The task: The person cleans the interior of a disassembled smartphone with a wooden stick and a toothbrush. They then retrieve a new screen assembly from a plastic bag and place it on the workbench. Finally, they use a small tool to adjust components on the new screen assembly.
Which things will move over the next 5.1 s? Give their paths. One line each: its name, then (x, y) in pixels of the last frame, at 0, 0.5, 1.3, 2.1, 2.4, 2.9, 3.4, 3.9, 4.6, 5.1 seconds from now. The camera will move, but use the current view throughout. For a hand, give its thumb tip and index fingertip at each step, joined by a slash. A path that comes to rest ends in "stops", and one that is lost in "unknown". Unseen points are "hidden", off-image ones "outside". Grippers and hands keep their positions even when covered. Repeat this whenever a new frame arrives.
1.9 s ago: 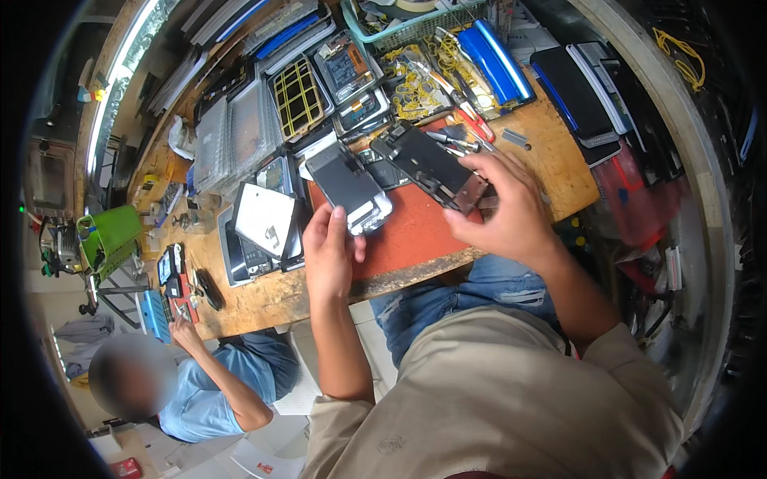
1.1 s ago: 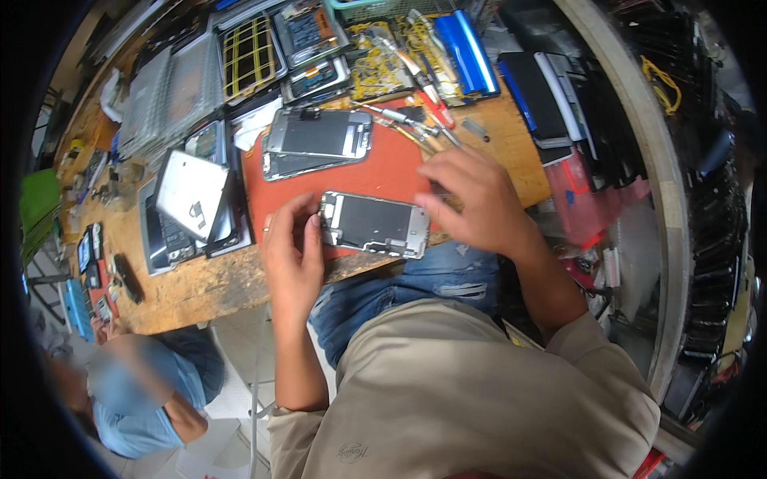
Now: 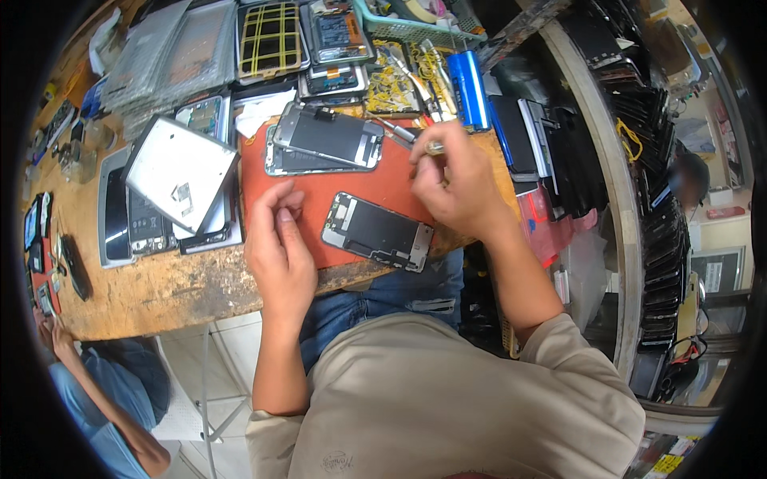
gold precision screwdriver: (429, 151) (355, 193) hidden (332, 207) (333, 206) (359, 173) hidden hidden (427, 209) (394, 189)
silver precision screwdriver: (400, 133) (400, 133) (400, 133) (400, 133) (400, 133) (400, 133) (400, 133) (401, 145) (389, 195) (374, 179)
left hand: (280, 209)/(287, 184) (296, 224)/(308, 179) (298, 222)/(313, 182) (315, 223)/(313, 217) (321, 224)/(317, 223) (316, 223)/(310, 224) (313, 219)/(306, 227) (316, 222)/(307, 228) (319, 227)/(316, 226) (318, 225)/(314, 225)
right hand: (412, 165)/(420, 151) (341, 204)/(346, 185) (333, 200)/(313, 185) (350, 211)/(336, 198) (338, 199)/(341, 182) (352, 169)/(358, 160) (421, 110)/(428, 66) (394, 117)/(398, 111) (425, 213)/(433, 201) (391, 199)/(404, 186)

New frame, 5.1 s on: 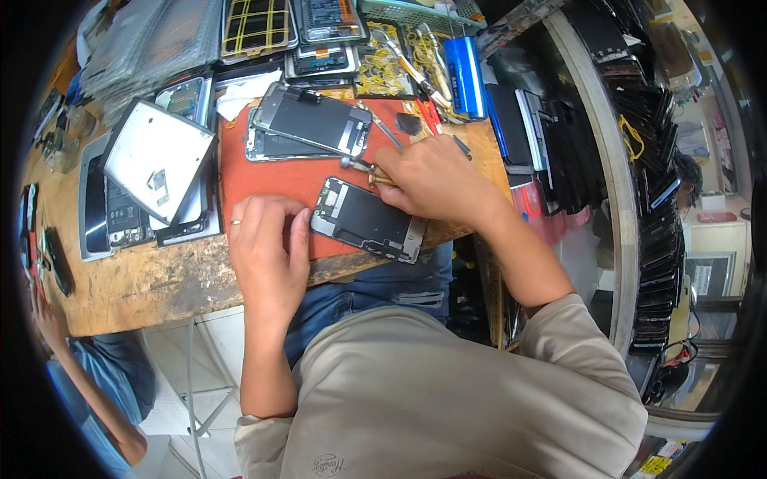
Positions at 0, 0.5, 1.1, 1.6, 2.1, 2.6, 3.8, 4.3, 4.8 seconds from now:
gold precision screwdriver: (382, 177) (441, 121) (358, 154) (353, 157) (347, 161) (360, 158) (362, 153) (360, 147) (399, 146)
silver precision screwdriver: (362, 166) (399, 115) stops
left hand: (301, 215)/(297, 215) (298, 216)/(297, 211) (298, 216)/(295, 210) (312, 192)/(306, 191) (312, 198)/(308, 193) (309, 195)/(306, 191) (294, 182)/(297, 172) (282, 183)/(284, 169) (270, 184)/(273, 173)
right hand: (379, 188)/(394, 174) (413, 121)/(420, 102) (338, 164)/(344, 143) (339, 158)/(338, 147) (353, 167)/(350, 145) (353, 152)/(366, 137) (369, 166)/(355, 147) (348, 154)/(358, 130) (409, 127)/(415, 121)

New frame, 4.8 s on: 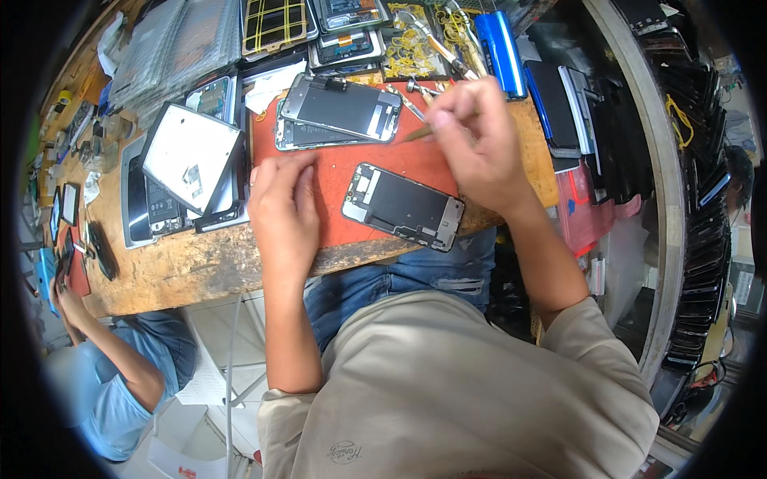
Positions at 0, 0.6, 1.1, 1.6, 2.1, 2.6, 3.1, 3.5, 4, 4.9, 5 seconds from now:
old cracked phone screen assembly: (403, 207) (401, 210) (397, 213) (398, 214) (404, 212) (452, 30) (453, 35) (574, 40) hidden hidden hidden
gold precision screwdriver: (428, 129) hidden hidden hidden hidden hidden (497, 75) (600, 71) (707, 91) (624, 72) (616, 71)
small earpiece speaker with flex cable: hidden (355, 194) (358, 191) (334, 190) (309, 188) (301, 202) (313, 202) stops
left hand: (304, 171)/(306, 160) (350, 204)/(336, 197) (330, 207)/(323, 198) (331, 205)/(328, 200) (288, 211)/(286, 204) (285, 222)/(282, 212) (277, 218)/(279, 210) (273, 219)/(273, 212) (278, 208)/(273, 210) (291, 218)/(290, 210) (292, 218)/(291, 210)
right hand: (436, 109)/(443, 103) (430, 258)/(437, 191) (426, 262)/(431, 194) (426, 261)/(431, 196) (431, 258)/(438, 193) (455, 72)/(489, 36) (451, 96)/(501, 48) (613, 103)/(524, 44) unknown

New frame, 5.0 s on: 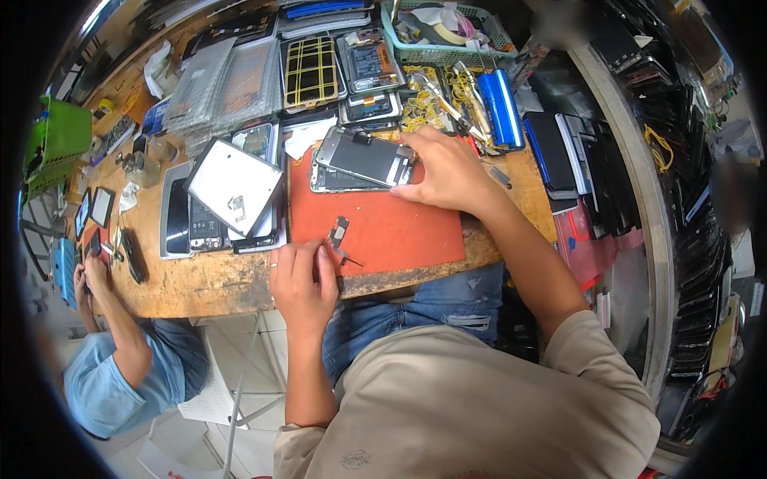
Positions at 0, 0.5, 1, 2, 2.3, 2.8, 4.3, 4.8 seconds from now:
new phone screen assembly: (366, 157) (468, 169) (449, 227) (415, 239) (418, 247) stops
gold precision screwdriver: (590, 113) (528, 122) (466, 156) hidden hidden hidden hidden hidden
small earpiece speaker with flex cable: (339, 237) (339, 237) (339, 237) (337, 237) (340, 234) (381, 227) (379, 227) (384, 222)
left hand: (319, 250)/(319, 243) (320, 249)/(320, 242) (412, 222)/(423, 209) (339, 245)/(324, 234) (338, 247)/(326, 238) (373, 234)/(364, 225) (368, 244)/(365, 236) (375, 240)/(370, 235)
right hand: (397, 192)/(404, 139) (504, 136)/(486, 83) (483, 163)/(411, 141) (436, 257)/(435, 214) (437, 291)/(442, 232) (409, 223)/(399, 206) (404, 234)/(393, 220) (405, 231)/(391, 208)

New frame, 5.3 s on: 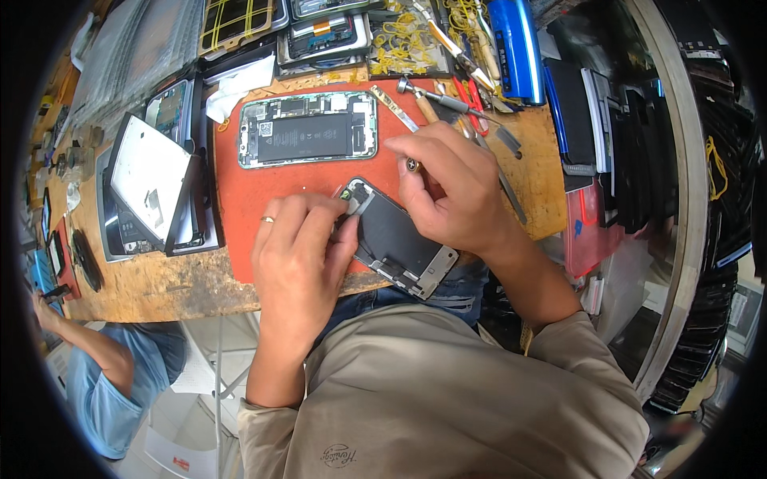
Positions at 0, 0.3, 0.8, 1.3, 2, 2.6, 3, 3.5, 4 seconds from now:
gold precision screwdriver: (413, 166) (399, 180) hidden hidden hidden (480, 153) (395, 150) (345, 162) (342, 170)
left hand: (348, 225)/(339, 210) (346, 223)/(338, 212) (339, 228)/(336, 214) (342, 226)/(341, 208) (343, 223)/(340, 202) (326, 239)/(324, 209) (276, 212)/(275, 204) (289, 211)/(286, 203) (299, 212)/(293, 205)
right hand: (409, 171)/(394, 147) (394, 182)/(383, 165) (375, 213)/(374, 201) (372, 211)/(369, 197) (371, 209)/(376, 202) (440, 150)/(443, 133) (370, 153)/(389, 138) (329, 165)/(336, 145) (328, 170)/(334, 153)

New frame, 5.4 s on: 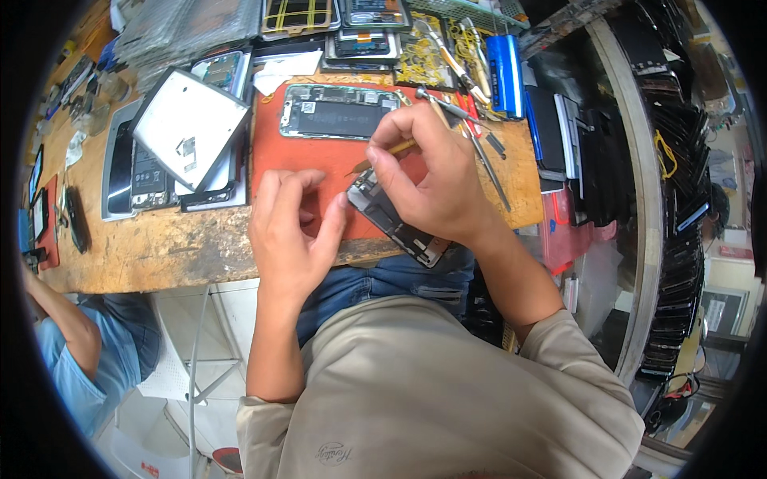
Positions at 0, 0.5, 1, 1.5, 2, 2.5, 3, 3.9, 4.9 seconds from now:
gold precision screwdriver: (388, 153) (410, 139) hidden hidden hidden hidden (377, 163) (369, 136) (376, 161)
left hand: (342, 200)/(327, 178) (381, 222)/(365, 182) (386, 226)/(368, 182) (375, 223)/(368, 181) (376, 220)/(368, 183) (365, 210)/(357, 188) (325, 200)/(324, 197) (315, 193)/(310, 189) (327, 195)/(321, 195)
right hand: (373, 152)/(380, 134) (395, 139)/(400, 123) (387, 146)/(373, 129) (381, 152)/(376, 128) (389, 143)/(385, 123) (392, 152)/(377, 122) (375, 149)/(364, 123) (370, 125)/(363, 101) (372, 157)/(356, 130)

